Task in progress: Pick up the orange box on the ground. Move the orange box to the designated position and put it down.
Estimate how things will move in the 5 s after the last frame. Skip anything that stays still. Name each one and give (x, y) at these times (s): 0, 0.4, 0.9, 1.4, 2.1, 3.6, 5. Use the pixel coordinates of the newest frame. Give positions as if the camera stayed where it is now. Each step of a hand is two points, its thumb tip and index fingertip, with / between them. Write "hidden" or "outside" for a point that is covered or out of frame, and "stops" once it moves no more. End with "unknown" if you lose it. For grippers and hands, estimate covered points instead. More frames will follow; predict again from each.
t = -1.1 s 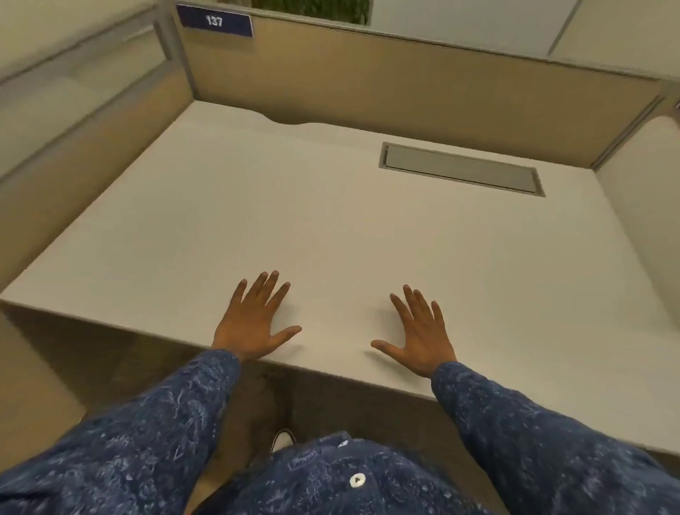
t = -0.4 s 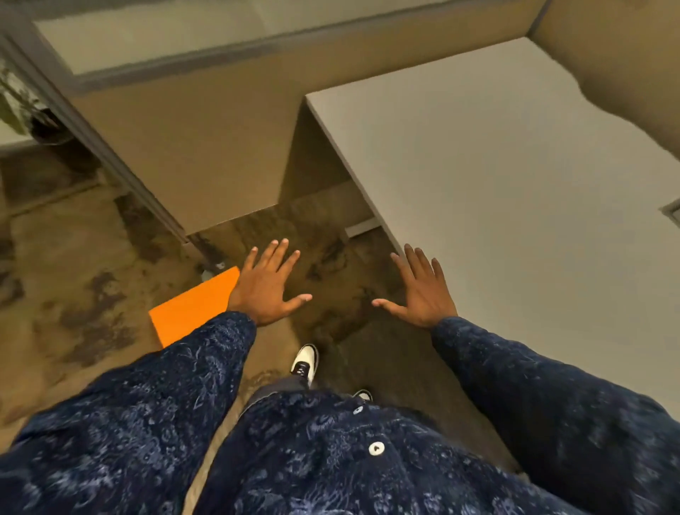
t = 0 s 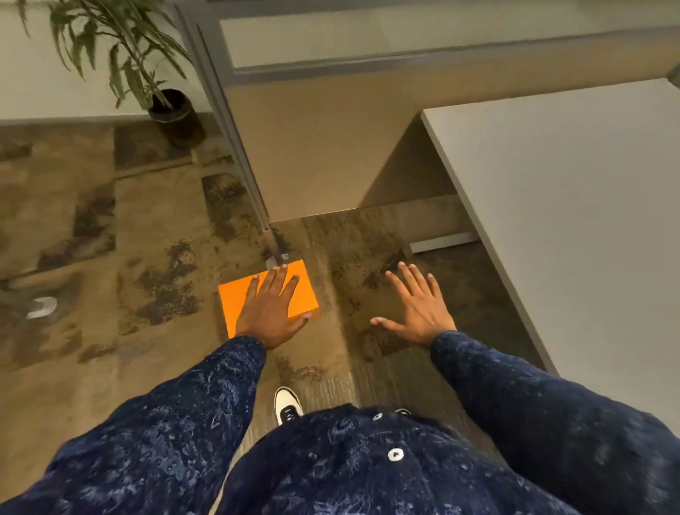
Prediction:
orange box: (268, 298) (268, 298) (268, 298) (268, 298) (260, 296) (306, 296) (409, 269)
left hand: (305, 311)/(289, 274) (215, 309)/(200, 281) (183, 317)/(166, 298) (212, 301)/(198, 293) (234, 323)/(226, 328) (281, 312)/(270, 307) (388, 289)/(379, 286)
right hand: (369, 317)/(387, 270) (273, 317)/(290, 273) (263, 306)/(281, 276) (280, 295)/(300, 278) (293, 303)/(312, 295) (341, 316)/(354, 309) unknown

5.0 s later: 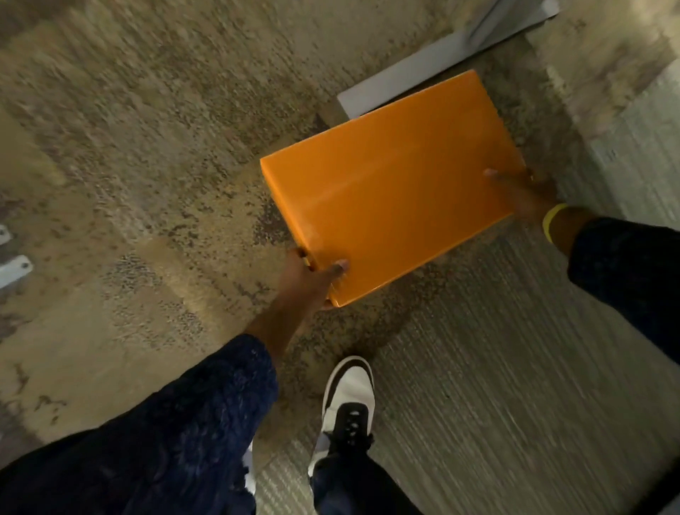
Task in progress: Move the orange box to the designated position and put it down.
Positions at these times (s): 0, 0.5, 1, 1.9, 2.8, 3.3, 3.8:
orange box: (395, 186) (402, 177) (405, 179) stops
left hand: (347, 257)/(317, 248) (359, 251)/(328, 243) (362, 254)/(317, 235) (291, 315)/(288, 234) (315, 289)/(330, 206) (281, 247)/(307, 184) (330, 179)/(311, 134)

